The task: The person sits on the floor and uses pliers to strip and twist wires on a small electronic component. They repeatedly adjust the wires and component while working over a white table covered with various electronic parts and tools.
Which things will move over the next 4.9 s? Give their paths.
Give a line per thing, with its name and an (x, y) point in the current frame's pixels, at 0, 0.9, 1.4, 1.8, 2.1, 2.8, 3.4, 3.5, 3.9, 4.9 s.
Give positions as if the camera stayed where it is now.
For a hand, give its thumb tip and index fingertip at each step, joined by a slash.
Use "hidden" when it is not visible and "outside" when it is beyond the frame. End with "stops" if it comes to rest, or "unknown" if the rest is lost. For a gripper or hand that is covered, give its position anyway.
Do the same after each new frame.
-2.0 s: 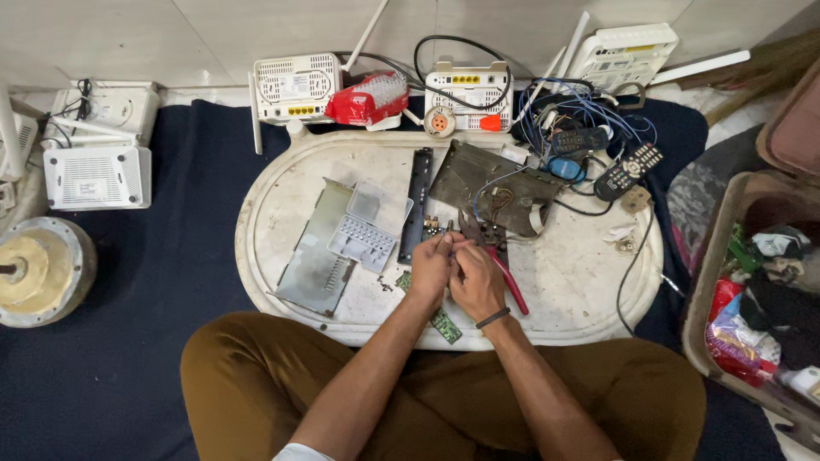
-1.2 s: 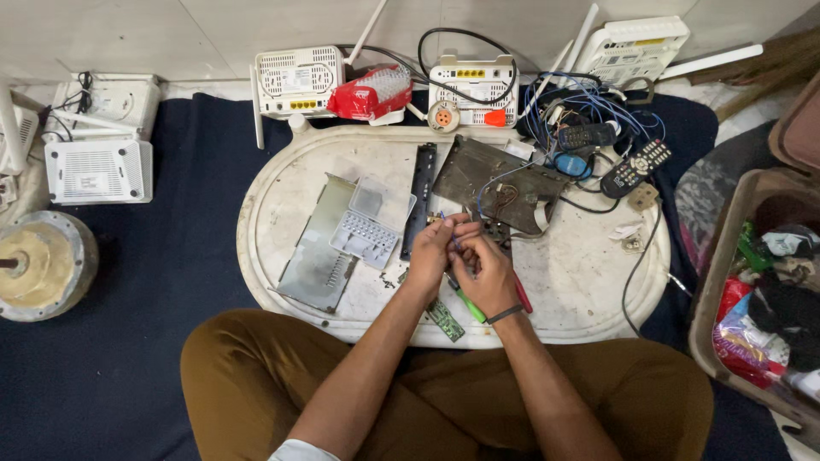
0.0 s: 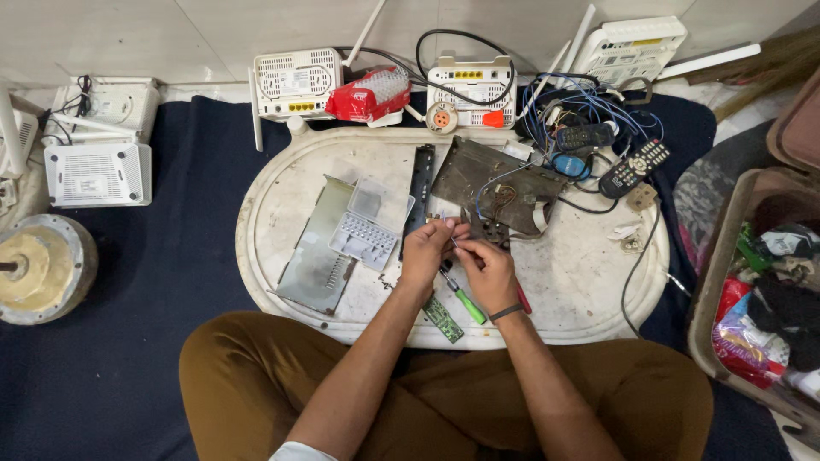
short thin blue wire: (452, 238) (457, 237) (461, 237) (463, 242) (457, 238) (457, 235) (458, 229) (461, 228) (460, 226) (475, 232)
left hand: (450, 222)/(460, 222) (457, 226)/(475, 221) (461, 226)/(480, 222) (463, 232)/(477, 238) (456, 232)/(469, 238) (445, 218)/(465, 212) (462, 228)/(464, 221) (460, 231)/(465, 221) (458, 227)/(461, 218) (470, 236)/(473, 227)
right hand: (458, 253)/(459, 244) (463, 251)/(466, 249) (467, 251)/(467, 249) (467, 251)/(469, 256) (464, 252)/(467, 256) (464, 249)/(463, 246) (472, 240)/(473, 236) (476, 237)/(478, 235) (473, 240)/(474, 234) (484, 235)/(486, 228)

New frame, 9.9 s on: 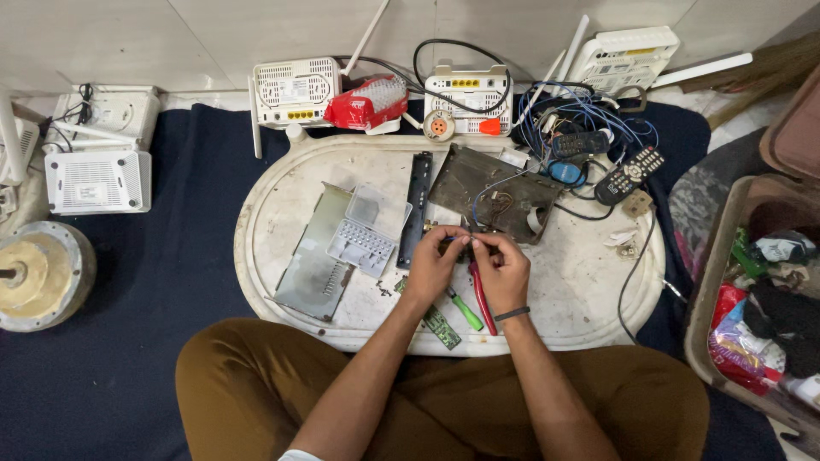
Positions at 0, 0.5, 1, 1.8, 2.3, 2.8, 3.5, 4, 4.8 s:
left hand: (466, 240)/(465, 236) (476, 247)/(478, 243) (467, 243)/(465, 225) (460, 235)/(463, 229) (461, 235)/(463, 230) (462, 236)/(471, 230) (461, 236)/(477, 231) (460, 238)/(471, 239) (452, 225)/(467, 221)
right hand: (475, 242)/(475, 236) (481, 242)/(487, 244) (480, 243)/(482, 241) (473, 246)/(473, 243) (474, 244)/(473, 243) (474, 244)/(474, 246) (466, 254)/(465, 254) (463, 259)/(465, 260) (463, 259)/(459, 258)

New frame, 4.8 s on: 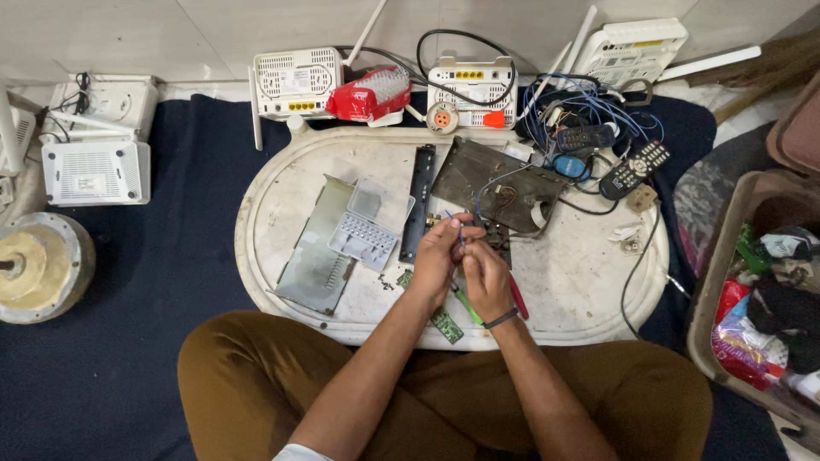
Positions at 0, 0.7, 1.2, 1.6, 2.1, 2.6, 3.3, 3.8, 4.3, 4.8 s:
left hand: (455, 220)/(471, 217) (458, 222)/(472, 215) (465, 227)/(476, 218) (468, 229)/(482, 220) (475, 233)/(486, 223) (468, 232)/(483, 225) (464, 229)/(474, 227) (450, 222)/(460, 219) (462, 232)/(466, 228) (460, 233)/(463, 242)
right hand: (467, 255)/(462, 254) (472, 243)/(475, 240) (473, 243)/(473, 239) (478, 243)/(476, 241) (480, 244)/(475, 242) (476, 252)/(474, 260) (466, 256)/(466, 267) (464, 247)/(466, 242) (475, 241)/(476, 238) (474, 245)/(472, 240)

